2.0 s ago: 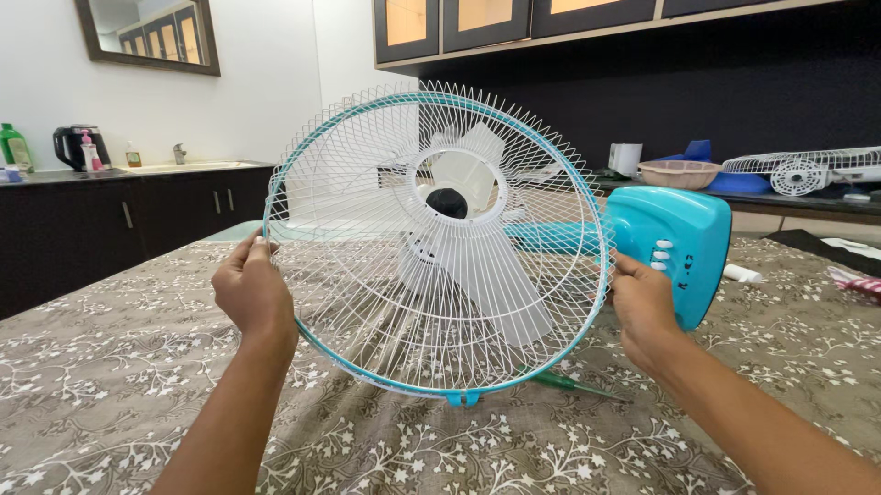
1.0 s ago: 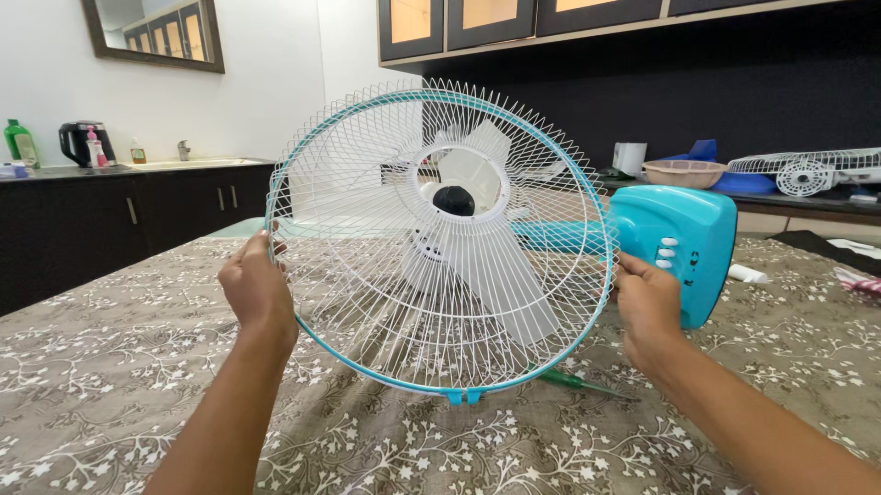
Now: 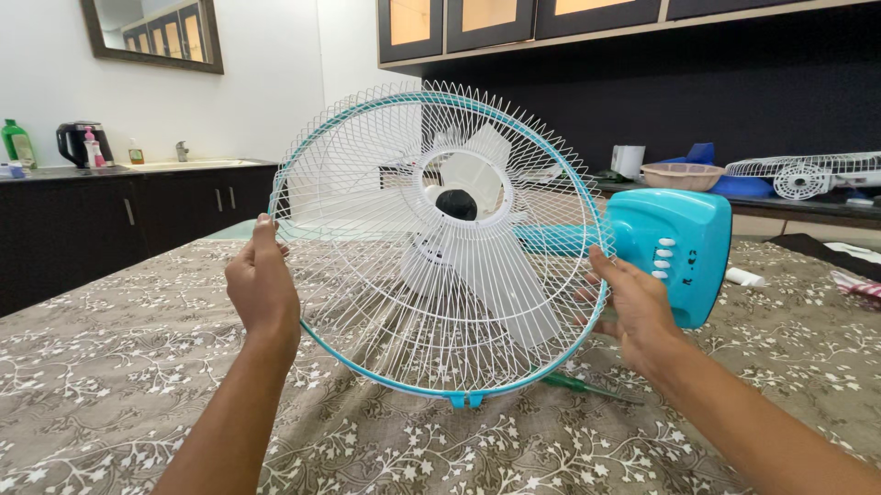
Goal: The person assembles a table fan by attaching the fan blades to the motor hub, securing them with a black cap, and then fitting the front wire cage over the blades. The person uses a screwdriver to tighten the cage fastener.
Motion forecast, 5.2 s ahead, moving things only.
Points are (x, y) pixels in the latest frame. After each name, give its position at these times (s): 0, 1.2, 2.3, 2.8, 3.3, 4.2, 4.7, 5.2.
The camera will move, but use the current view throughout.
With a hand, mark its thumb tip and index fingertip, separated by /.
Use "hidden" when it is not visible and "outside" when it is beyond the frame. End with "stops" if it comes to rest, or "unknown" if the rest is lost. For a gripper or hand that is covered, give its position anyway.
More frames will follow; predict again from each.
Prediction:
left hand: (264, 219)/(284, 266) (284, 213)/(277, 219) (263, 235)/(275, 219) (267, 244)/(273, 225) (254, 241)/(268, 225) (261, 249)/(270, 229) (264, 257)/(271, 240) (264, 250)/(274, 252)
right hand: (594, 251)/(586, 262) (602, 247)/(555, 272) (593, 256)/(574, 276) (593, 257)/(581, 276) (589, 260)/(581, 283) (604, 257)/(596, 266) (615, 280)/(589, 288) (607, 286)/(585, 295)

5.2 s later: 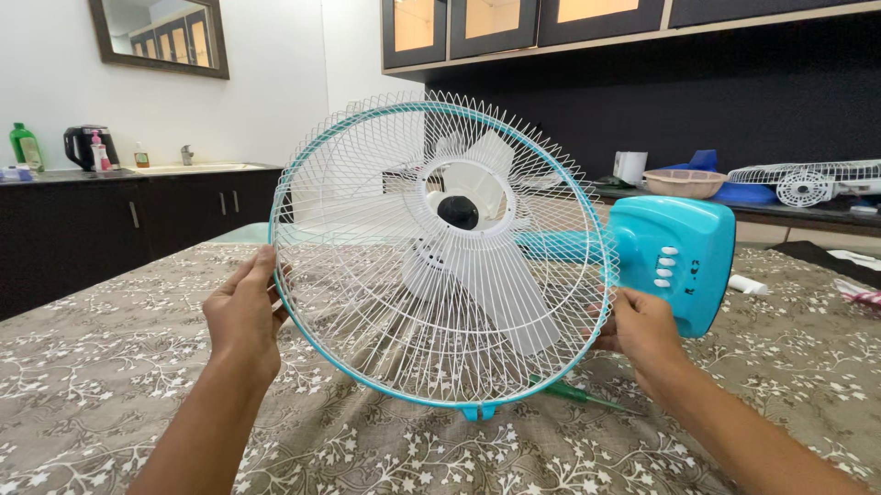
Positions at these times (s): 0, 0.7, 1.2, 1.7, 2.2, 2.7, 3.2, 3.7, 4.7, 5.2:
white wire front cage with teal rim: (443, 252) (448, 250) (448, 247) (448, 248) (445, 252) (447, 251) (456, 239) (455, 245) (445, 251) (446, 250)
right hand: (610, 290)/(588, 299) (616, 280)/(598, 275) (615, 281)/(596, 278) (617, 283)/(597, 280) (610, 291)/(594, 290) (616, 286)/(603, 286) (642, 250)/(632, 253) (640, 257)/(629, 256) (617, 275)/(604, 276) (616, 277)/(599, 273)

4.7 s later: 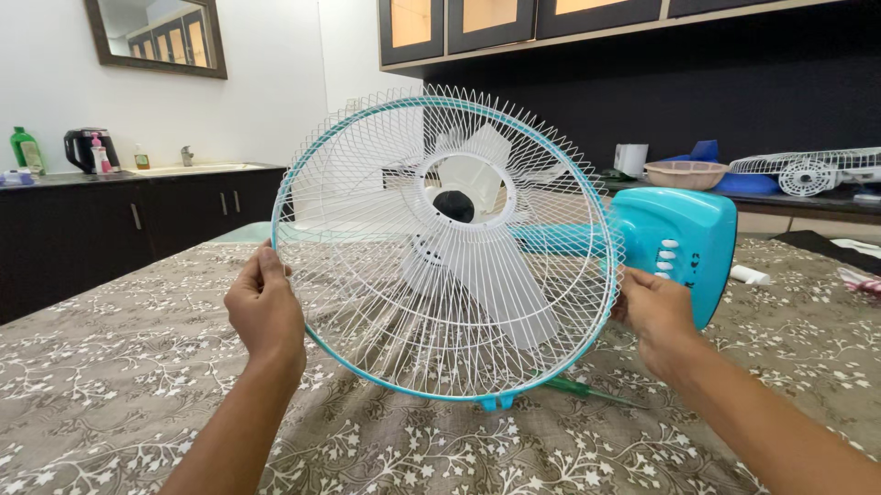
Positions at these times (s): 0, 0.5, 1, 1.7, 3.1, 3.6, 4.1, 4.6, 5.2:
left hand: (267, 253)/(281, 247) (265, 252)/(279, 247) (266, 244)/(281, 253) (255, 244)/(274, 247) (279, 233)/(289, 240) (274, 220)/(293, 223) (271, 222)/(292, 226) (295, 242)/(263, 247) (306, 238)/(273, 239)
right hand: (619, 270)/(606, 271) (617, 271)/(601, 268) (618, 271)/(602, 266) (627, 267)/(603, 273) (588, 254)/(573, 254) (571, 254)/(570, 252) (579, 243)/(563, 248) (577, 251)/(566, 248) (569, 252)/(570, 250)

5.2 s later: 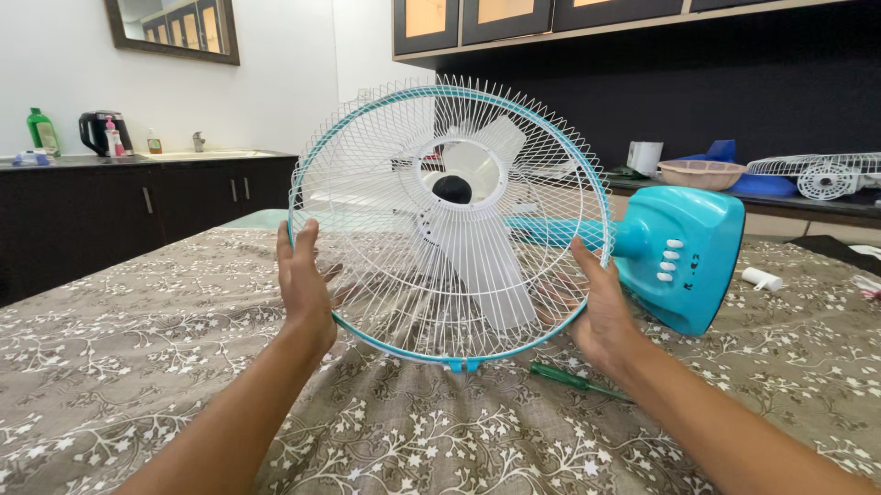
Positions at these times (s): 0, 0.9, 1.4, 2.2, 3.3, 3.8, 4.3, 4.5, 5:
white wire front cage with teal rim: (450, 223) (445, 223) (453, 225) (441, 235) (445, 229) (467, 185) (457, 176) (461, 184) (451, 217)
green-handled screwdriver: (582, 384) (582, 384) (582, 384) (600, 385) (618, 284) (605, 266) (610, 254) (614, 249) (612, 287)
left hand: (312, 226)/(279, 227) (310, 233)/(282, 236) (377, 240)/(318, 201) (409, 259)/(435, 222) (523, 372)/(525, 252) (484, 333)/(493, 233) (468, 297)/(447, 221) (460, 289)/(418, 210) (499, 337)/(518, 268)
right hand: (576, 245)/(577, 243) (549, 341)/(548, 307) (534, 381)/(533, 346) (570, 393)/(567, 376) (621, 230)/(601, 239) (629, 208)/(613, 218) (648, 190)/(629, 193) (648, 179)/(627, 186) (629, 223)/(612, 229)

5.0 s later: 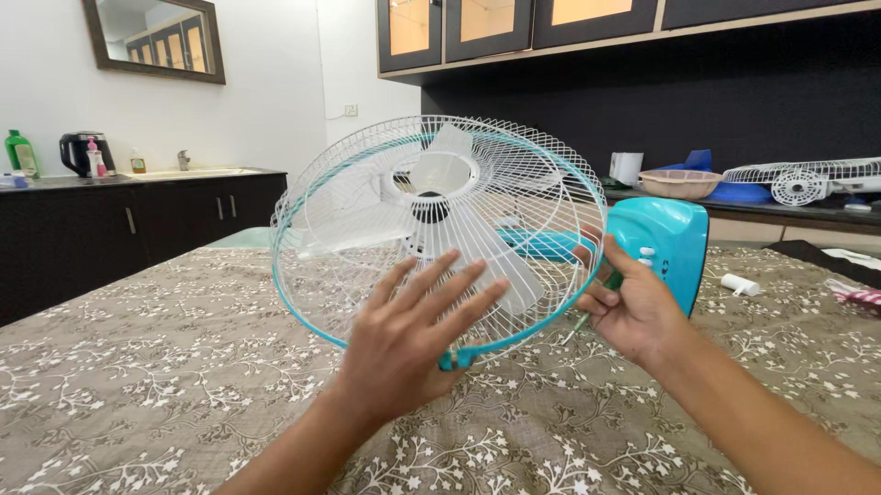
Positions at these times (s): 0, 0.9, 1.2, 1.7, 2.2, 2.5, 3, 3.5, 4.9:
white wire front cage with teal rim: (438, 234) (452, 251) (445, 247) (441, 248) (439, 249) (440, 248) (444, 248) (444, 252) (342, 289)
green-handled screwdriver: (596, 302) (592, 305) (615, 270) (614, 288) (632, 253) (633, 284) (619, 301) (608, 298) (541, 283)
left hand: (487, 354)/(504, 285) (480, 365)/(559, 321) (501, 371)/(542, 348) (530, 361)/(544, 346) (558, 343)/(555, 317) (562, 341)/(558, 304) (571, 338)/(550, 276) (322, 234)/(287, 236) (179, 270)/(156, 290)
right hand: (614, 236)/(598, 243) (622, 241)/(593, 243) (614, 232)/(596, 229) (605, 248)/(599, 236) (635, 203)/(618, 231) (637, 253)/(642, 274) (605, 263)/(603, 282) (596, 283)/(587, 292) (526, 266)/(518, 244)

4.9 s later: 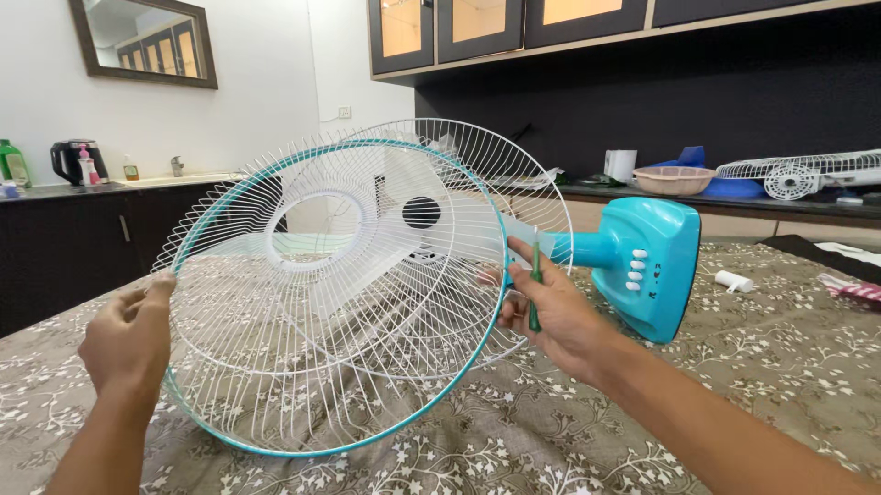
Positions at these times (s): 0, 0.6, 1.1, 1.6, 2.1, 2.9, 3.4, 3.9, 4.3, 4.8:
white wire front cage with teal rim: (335, 296) (330, 297) (335, 296) (306, 308) (304, 295) (309, 294) (315, 292) (322, 291) stops
green-handled screwdriver: (534, 285) (532, 305) (536, 300) (541, 294) (495, 278) (498, 276) (508, 276) (520, 271) (524, 265) (527, 262)
left hand: (169, 280)/(148, 300) (462, 315)/(443, 258) (503, 320)/(505, 256) (482, 271)/(484, 231) (464, 216)/(467, 180) (468, 217)/(470, 184) (474, 215)/(482, 186) (477, 211)/(483, 180) (478, 209)/(485, 178) (482, 209)/(490, 178)
right hand: (519, 268)/(511, 246) (511, 292)/(508, 263) (516, 284)/(503, 265) (522, 295)/(506, 285) (495, 286)/(490, 284) (498, 277)/(487, 277) (492, 279)/(501, 278) (507, 280)/(515, 268) (511, 271)/(517, 257) (518, 287)/(504, 278)

